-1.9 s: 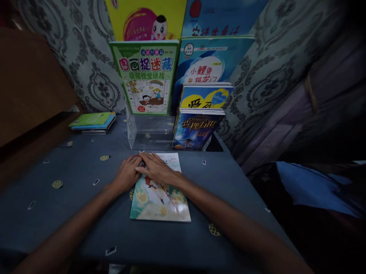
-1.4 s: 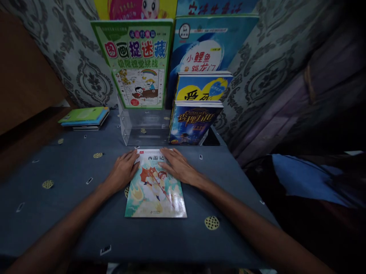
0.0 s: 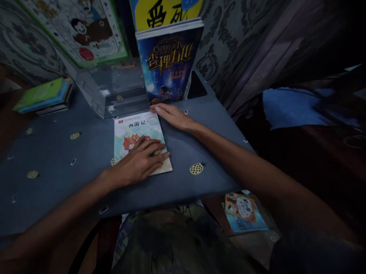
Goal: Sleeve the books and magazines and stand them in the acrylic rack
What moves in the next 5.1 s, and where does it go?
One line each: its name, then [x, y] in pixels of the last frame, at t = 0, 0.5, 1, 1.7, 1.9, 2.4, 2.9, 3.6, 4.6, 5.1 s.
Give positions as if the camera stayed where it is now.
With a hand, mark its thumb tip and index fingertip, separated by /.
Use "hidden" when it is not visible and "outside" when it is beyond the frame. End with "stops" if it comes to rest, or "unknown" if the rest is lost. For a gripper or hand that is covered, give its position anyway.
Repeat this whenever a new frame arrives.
Journey to the West illustrated book: [140, 142] [140, 142] [140, 142] [140, 142] [140, 142] [140, 142] [140, 142] [138, 147] [145, 134] [145, 138]
left hand: [160, 162]/[170, 157] [157, 177]/[171, 170] [138, 188]/[150, 176] [113, 196]/[122, 187] [113, 195]/[122, 186] [114, 191]/[122, 182] [122, 161]/[126, 154] [111, 129]/[107, 123] [114, 105]/[117, 102] [119, 111]/[124, 113]
right hand: [153, 107]/[147, 111] [151, 112]/[146, 113] [149, 126]/[145, 118] [109, 231]/[99, 190] [121, 229]/[114, 185] [160, 202]/[154, 172] [153, 165]/[147, 139] [144, 131]/[144, 114] [159, 96]/[146, 108] [157, 103]/[150, 114]

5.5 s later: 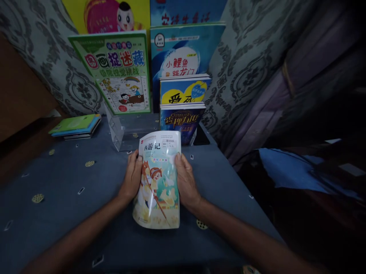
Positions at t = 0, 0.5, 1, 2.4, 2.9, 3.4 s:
Journey to the West illustrated book: [158, 180] [147, 181] [143, 172] [143, 168] [150, 159] [148, 159]
left hand: [139, 155]/[141, 151] [146, 157]/[144, 148] [133, 150]/[141, 147] [107, 152]/[117, 144] [117, 153]/[122, 148] [115, 153]/[125, 146]
right hand: [175, 151]/[164, 151] [160, 142]/[150, 146] [153, 139]/[145, 146] [163, 165]/[159, 152] [164, 163]/[159, 153] [160, 164]/[157, 156]

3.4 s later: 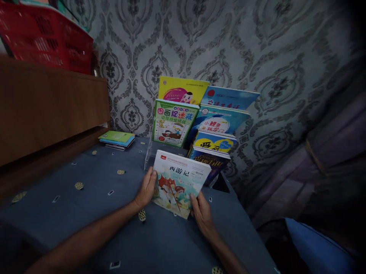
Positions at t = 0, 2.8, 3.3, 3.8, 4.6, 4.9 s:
Journey to the West illustrated book: [178, 185] [176, 116] [173, 117] [175, 118] [174, 124] [173, 124]
right hand: [190, 193]/[184, 185] [189, 124]/[189, 119] [189, 125]/[188, 124] [196, 108]/[199, 91] [195, 115]/[189, 104] [193, 117]/[186, 105]

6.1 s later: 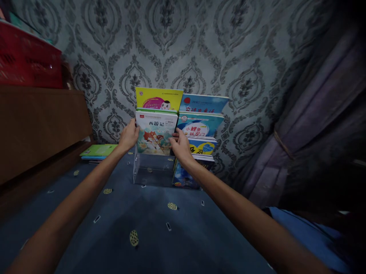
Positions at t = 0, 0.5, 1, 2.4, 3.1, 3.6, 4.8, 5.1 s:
left hand: [138, 127]/[139, 122] [138, 127]/[139, 124] [137, 127]/[140, 124] [137, 128]/[140, 125] [138, 128]/[140, 127] [137, 131]/[140, 126] [137, 143]/[141, 132] [136, 138]/[138, 130]
right hand: [169, 138]/[171, 127] [165, 136]/[170, 127] [166, 138]/[170, 128] [159, 186]/[157, 175] [160, 152]/[169, 141] [158, 165]/[164, 152] [153, 199]/[157, 191] [154, 197]/[158, 190]

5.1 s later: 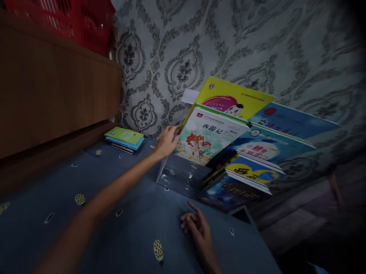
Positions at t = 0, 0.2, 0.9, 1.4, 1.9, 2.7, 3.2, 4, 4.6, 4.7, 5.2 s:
left hand: [178, 136]/[181, 128] [184, 127]/[185, 119] [189, 121]/[188, 115] [192, 124]/[191, 122] [194, 124]/[192, 120] [192, 125]/[190, 114] [191, 126]/[192, 117] [144, 150]/[147, 147] [136, 152]/[136, 143] [136, 152]/[135, 143] [140, 147]/[136, 141]
right hand: [187, 213]/[187, 202] [187, 213]/[184, 204] [238, 149]/[245, 134] [226, 149]/[231, 138] [218, 147]/[224, 136] [236, 149]/[240, 135] [239, 150]/[242, 136] [166, 203]/[163, 199] [164, 202]/[161, 201] stops

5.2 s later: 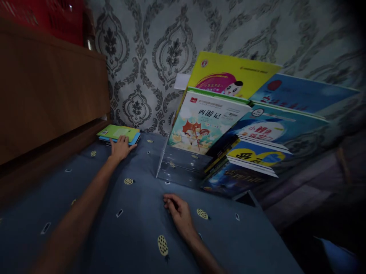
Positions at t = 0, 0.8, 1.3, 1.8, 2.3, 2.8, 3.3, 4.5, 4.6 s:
thin lime-green booklet: [118, 133] [119, 145] [119, 168] [119, 166] [121, 170] [123, 177] [124, 177] [168, 243] [184, 257]
left hand: [135, 143]/[131, 138] [124, 161]/[127, 156] [128, 187]/[128, 178] [119, 164]/[115, 157] [120, 173]/[117, 165] [122, 192]/[120, 178] [120, 192]/[129, 182] [169, 268]/[178, 252] outside/[193, 272]
right hand: [166, 198]/[161, 197] [167, 201]/[159, 198] [166, 202]/[159, 198] [167, 202]/[159, 198] [171, 206]/[165, 197] [226, 225]/[223, 211] [252, 233]/[250, 221] [231, 252]/[217, 228] [222, 262]/[210, 231]

